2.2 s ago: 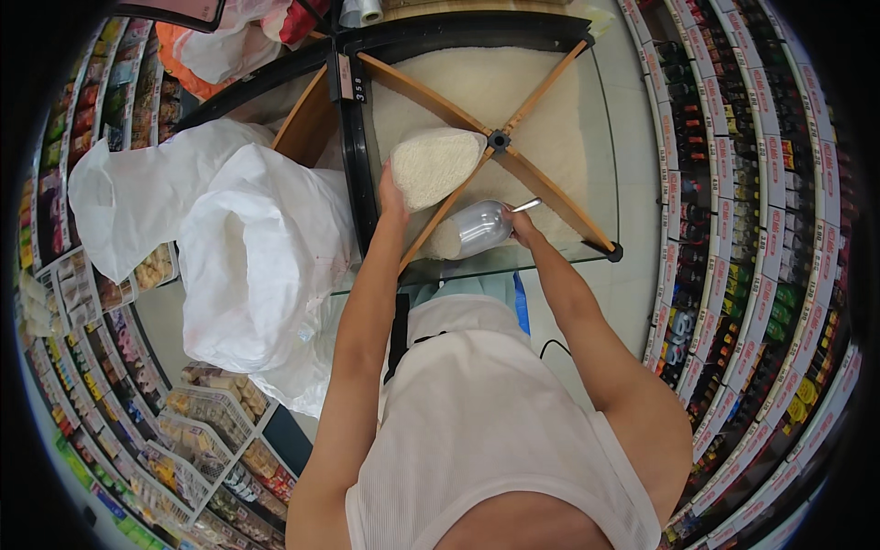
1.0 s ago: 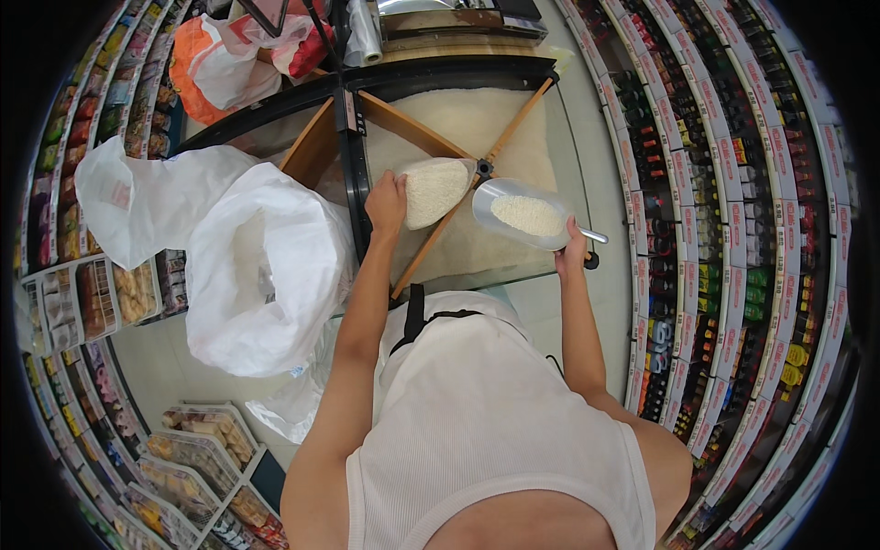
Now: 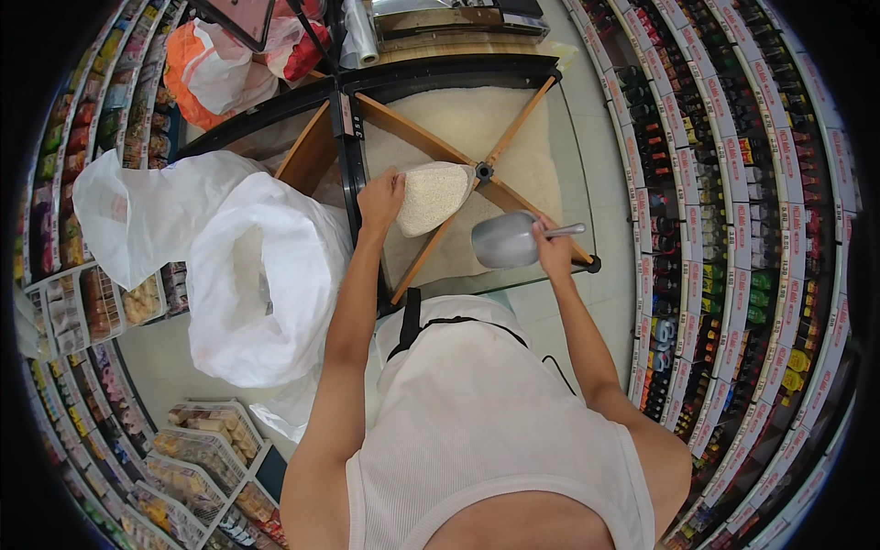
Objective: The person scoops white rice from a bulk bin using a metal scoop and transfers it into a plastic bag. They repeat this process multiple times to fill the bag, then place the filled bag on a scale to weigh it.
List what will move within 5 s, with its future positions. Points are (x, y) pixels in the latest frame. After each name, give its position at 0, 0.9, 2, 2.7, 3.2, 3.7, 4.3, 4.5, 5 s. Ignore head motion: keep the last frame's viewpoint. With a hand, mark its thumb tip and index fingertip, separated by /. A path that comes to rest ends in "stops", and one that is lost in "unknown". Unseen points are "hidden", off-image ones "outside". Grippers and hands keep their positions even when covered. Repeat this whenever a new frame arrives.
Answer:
metal scoop: (509, 239) (456, 262) (507, 207) (518, 208) (502, 240) (457, 251) (471, 258) (483, 254) (519, 239)
left hand: (403, 176)/(399, 176) (401, 171)/(392, 171) (396, 198)/(392, 209) (403, 201)/(397, 214) (397, 180)/(394, 179) (396, 202)/(388, 209) (400, 204)/(391, 218) (405, 199)/(396, 212) (401, 194)/(395, 204)
right hand: (534, 225)/(538, 213) (475, 245)/(473, 238) (555, 195)/(550, 187) (554, 201)/(559, 189) (515, 232)/(521, 221) (461, 245)/(461, 231) (493, 240)/(487, 236) (514, 239)/(507, 235) (558, 229)/(549, 226)

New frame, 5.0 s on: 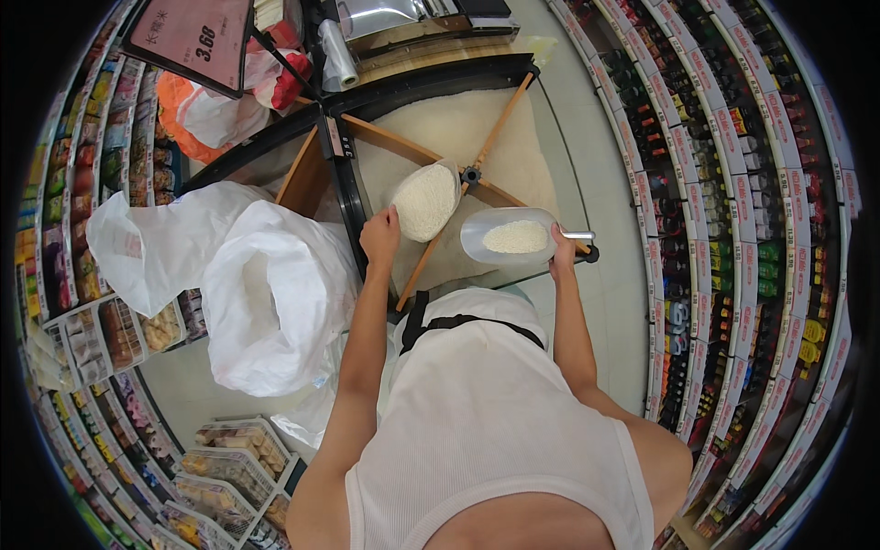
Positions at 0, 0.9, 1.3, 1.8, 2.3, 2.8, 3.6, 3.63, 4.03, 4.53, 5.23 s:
metal scoop: (513, 236) (489, 187) (504, 238) (465, 243) (460, 251) (465, 261) (496, 241) (496, 242) (501, 198) (475, 171) (563, 154)
left hand: (393, 207)/(390, 217) (400, 182)/(398, 182) (398, 190)/(394, 186) (395, 210)/(389, 203) (390, 210)/(384, 204) (385, 214)/(378, 209) (402, 177)/(399, 170) (404, 174)/(402, 168) (416, 166)/(413, 164) stops
right hand: (550, 223)/(542, 220) (518, 179)/(523, 161) (515, 235)/(518, 218) (481, 230)/(475, 217) (468, 242)/(470, 229) (483, 243)/(480, 238) (534, 227)/(527, 227) (535, 225)/(529, 225) (543, 187)/(541, 178) (497, 173)/(506, 150) (577, 156)/(584, 137)

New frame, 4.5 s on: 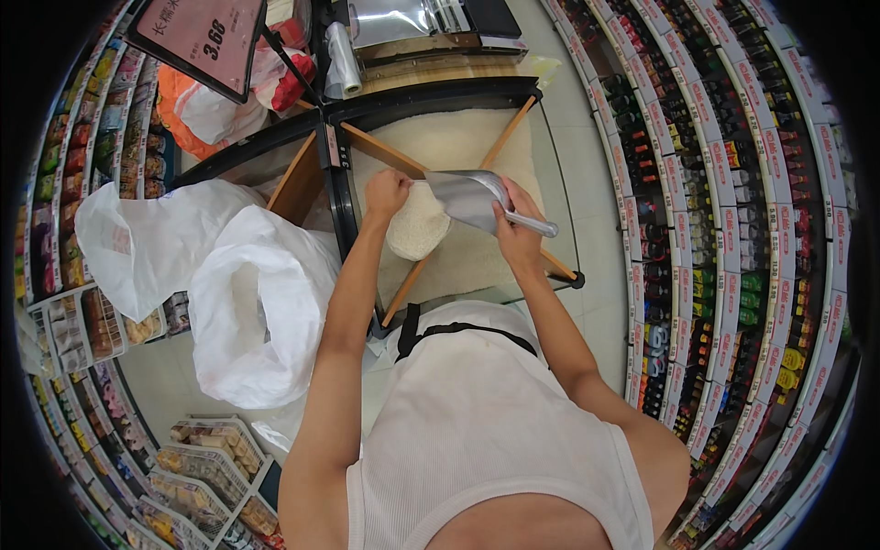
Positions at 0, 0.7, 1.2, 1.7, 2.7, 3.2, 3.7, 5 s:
metal scoop: (474, 198) (561, 186) (499, 196) (505, 194) stops
left hand: (407, 182)/(406, 181) (408, 184)/(406, 183) (399, 196)/(395, 193) (363, 217)/(366, 213) (372, 250)/(372, 260) (376, 249)/(376, 263) (376, 244)/(376, 259) (374, 233)/(368, 229)
right hand: (496, 201)/(507, 179) (574, 189)/(584, 170) (498, 200)/(503, 182) (512, 206)/(518, 198) (437, 202)/(445, 220) (440, 200)/(444, 218) (437, 203)/(445, 219) (501, 204)/(503, 203)

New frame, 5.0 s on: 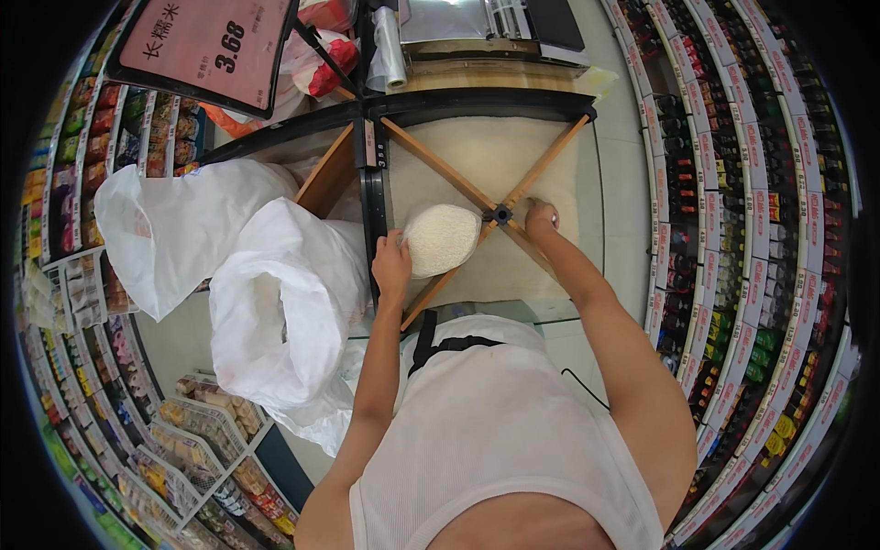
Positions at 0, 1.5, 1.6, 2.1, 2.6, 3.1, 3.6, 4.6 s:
metal scoop: (547, 214) (474, 280) (475, 281) (493, 290) (513, 285) (496, 260) (498, 249) (466, 285)
left hand: (405, 240)/(400, 234) (412, 257)/(403, 241) (408, 257)/(399, 242) (404, 241)/(396, 229) (404, 227)/(402, 219) (406, 227)/(406, 220) (406, 227)/(407, 220) (405, 260)/(401, 272)
right hand: (538, 220)/(540, 219) (499, 282)/(503, 282) (501, 282)/(506, 282) (530, 289)/(533, 292) (553, 295)/(557, 299) (542, 263)/(557, 267) (544, 253)/(563, 255) (496, 284)/(496, 285)

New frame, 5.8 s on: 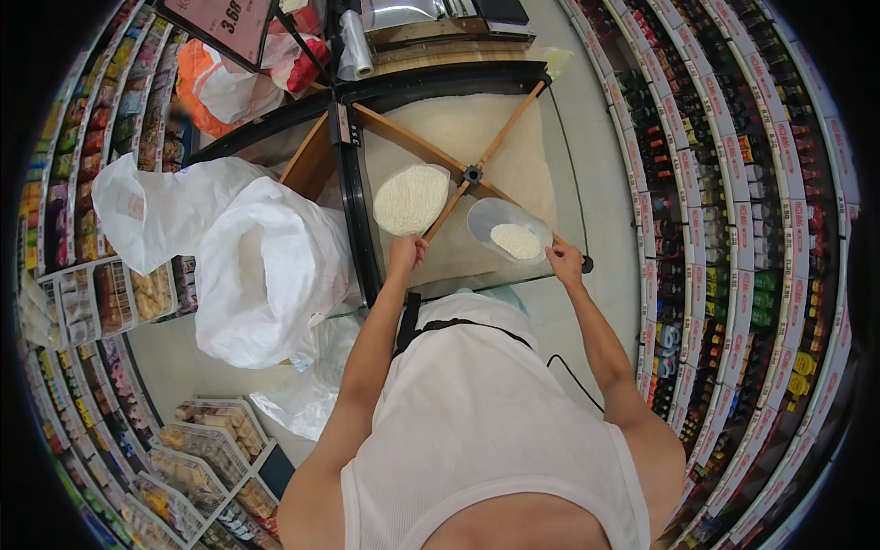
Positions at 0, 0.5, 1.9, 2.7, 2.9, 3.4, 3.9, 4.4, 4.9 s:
metal scoop: (509, 230) (503, 224) (558, 155) (522, 181) (524, 183) (531, 190) stops
clear plastic bag of rice: (411, 199) (414, 201) (413, 204) (409, 207) (409, 212) (415, 210) (418, 212) (417, 219) (419, 224)
left hand: (417, 235)/(425, 246) (419, 233)/(424, 247) (417, 235)/(420, 254) (416, 243)/(422, 256) (391, 252)/(400, 252) (374, 206)/(390, 196) (378, 205)/(392, 196) (381, 206)/(395, 203) (382, 211)/(393, 205)
right hand: (545, 251)/(551, 253) (552, 223)/(558, 224) (586, 156)/(590, 150) (532, 191)/(532, 188) (510, 168)/(511, 164) (442, 159)/(425, 171) (436, 164)/(422, 175) (421, 174)/(418, 189) (420, 180)/(416, 197)

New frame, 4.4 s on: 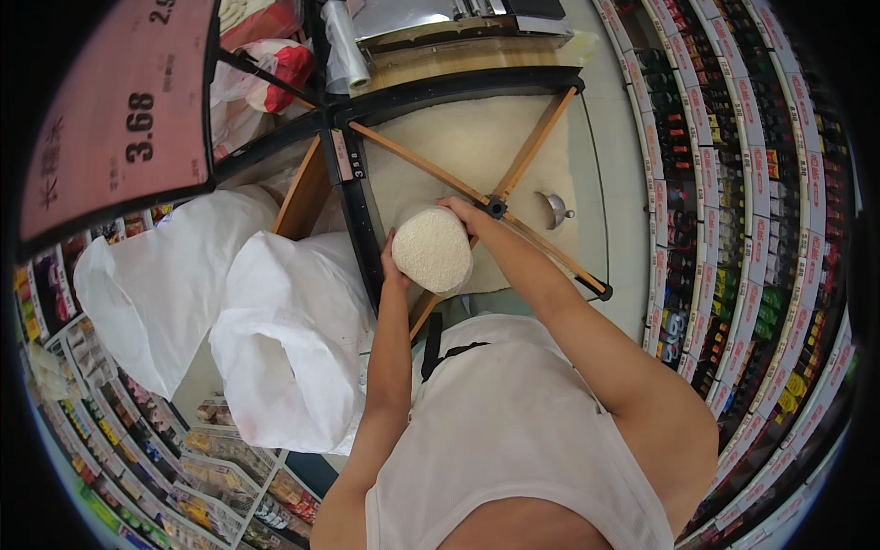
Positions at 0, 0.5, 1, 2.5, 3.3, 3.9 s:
clear plastic bag of rice: (432, 247) (435, 252) (449, 256) (492, 300) (483, 290) (482, 291)
left hand: (391, 235)/(406, 227) (393, 239)/(403, 227) (396, 247)/(401, 229) (451, 281)/(467, 273) (453, 273)/(469, 269) (450, 286)/(465, 279)
right hand: (434, 200)/(430, 211) (434, 205)/(429, 219) (440, 203)/(433, 211) (502, 263)/(488, 271) (514, 262)/(501, 270) (526, 289)/(514, 292)

